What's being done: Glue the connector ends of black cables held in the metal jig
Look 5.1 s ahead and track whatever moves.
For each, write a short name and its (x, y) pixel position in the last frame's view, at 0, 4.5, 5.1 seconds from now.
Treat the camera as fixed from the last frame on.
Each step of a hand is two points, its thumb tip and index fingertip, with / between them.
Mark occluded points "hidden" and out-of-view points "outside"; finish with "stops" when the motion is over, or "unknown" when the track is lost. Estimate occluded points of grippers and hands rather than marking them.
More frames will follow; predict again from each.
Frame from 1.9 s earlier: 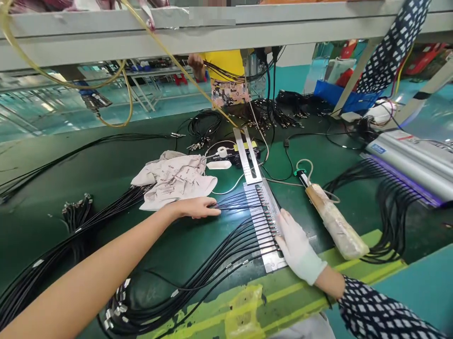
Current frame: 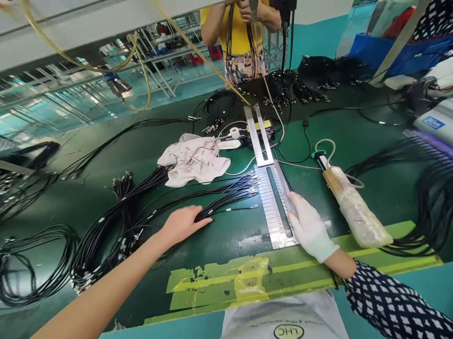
bundle of black cables: (120, 250) (341, 190) (341, 190)
tape-wrapped glue dispenser: (354, 204) (350, 189) (309, 140)
left hand: (213, 216)/(204, 211) (219, 189)/(214, 192) (238, 174)/(235, 179)
right hand: (291, 214)/(291, 195) (345, 189)/(358, 165) (272, 193)/(261, 187)

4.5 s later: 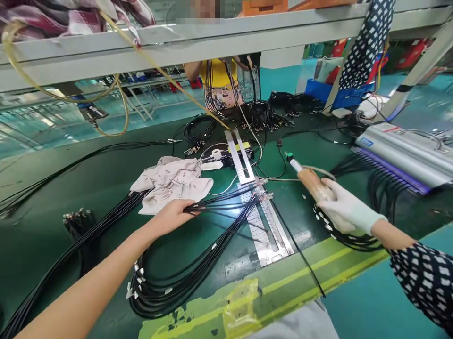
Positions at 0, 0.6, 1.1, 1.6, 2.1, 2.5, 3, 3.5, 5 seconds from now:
bundle of black cables: (138, 282) (147, 286) (152, 285) (151, 254) (159, 251) (147, 264) (157, 243) (165, 235) (178, 219)
tape-wrapped glue dispenser: (322, 196) (283, 156) stops
left hand: (204, 209)/(198, 214) (222, 193)/(220, 198) (230, 189)/(221, 196) (243, 199)/(242, 185) (232, 214)/(224, 214) (231, 224)/(229, 219) (234, 204)/(234, 203) (238, 203)/(241, 203) (237, 203)/(245, 200)
right hand: (317, 196)/(323, 175) (256, 207)/(245, 203) (237, 249)/(233, 242) (253, 179)/(252, 176) (258, 192)/(256, 184) (261, 188)/(257, 183) (260, 189)/(254, 183) stops

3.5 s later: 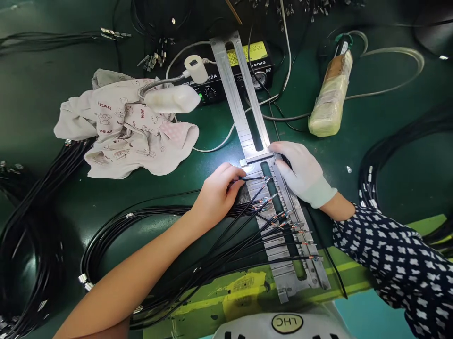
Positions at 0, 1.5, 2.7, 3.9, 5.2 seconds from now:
bundle of black cables: (88, 275) (114, 238) (72, 297) (118, 241) (82, 302)
left hand: (241, 182)/(246, 181) (240, 180)/(253, 175) (232, 197)/(234, 187) (238, 186)/(252, 179) (238, 209)/(243, 207)
right hand: (281, 162)/(269, 148) (279, 159)/(269, 148) (288, 229)/(276, 219) (288, 169)/(277, 168) (291, 171)/(279, 169)

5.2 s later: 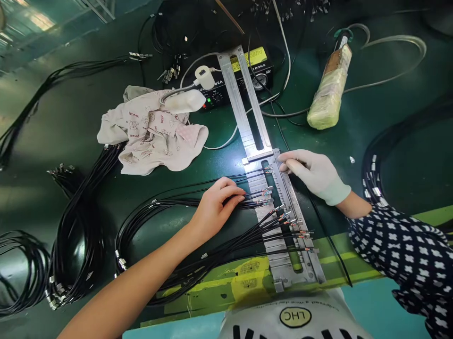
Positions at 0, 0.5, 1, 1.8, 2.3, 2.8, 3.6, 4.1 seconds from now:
bundle of black cables: (122, 256) (123, 243) (121, 250) (123, 257) (128, 252) (121, 269) (130, 256) (135, 250)
left hand: (242, 196)/(246, 196) (242, 184)/(255, 179) (241, 189)/(252, 180) (249, 193)/(256, 189) (249, 191)/(258, 186) (244, 210)/(247, 207) (259, 192)/(262, 193) (261, 190)/(265, 190)
right hand: (289, 161)/(279, 160) (288, 160)/(279, 159) (283, 163)/(280, 146) (287, 161)/(280, 150) stops

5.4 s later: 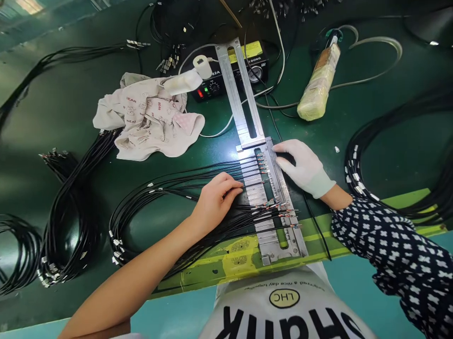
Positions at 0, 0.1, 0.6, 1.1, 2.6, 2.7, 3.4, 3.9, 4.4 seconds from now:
bundle of black cables: (118, 245) (119, 240) (129, 229) (133, 223) (111, 246) (114, 242) (127, 228) (121, 239) (125, 233)
left hand: (240, 191)/(244, 189) (239, 187)/(247, 181) (236, 186)/(250, 179) (238, 187)/(253, 178) (238, 189)/(243, 187) (238, 186)/(246, 182) (240, 185)/(250, 179) (245, 201)/(249, 198) (242, 188)/(248, 183)
right hand: (279, 158)/(273, 151) (280, 158)/(273, 150) (279, 156)/(272, 150) (279, 155)/(272, 150) (286, 154)/(276, 151) (284, 147)/(275, 144) stops

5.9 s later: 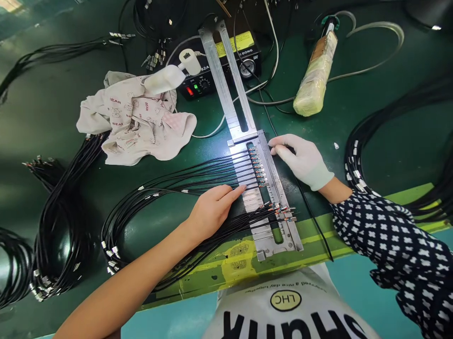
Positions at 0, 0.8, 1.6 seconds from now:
bundle of black cables: (111, 251) (115, 244) (99, 264)
left hand: (232, 199)/(244, 188) (233, 198)/(247, 189) (223, 245)/(218, 230)
right hand: (279, 147)/(269, 146) (278, 147)/(269, 145) (263, 168)/(263, 150)

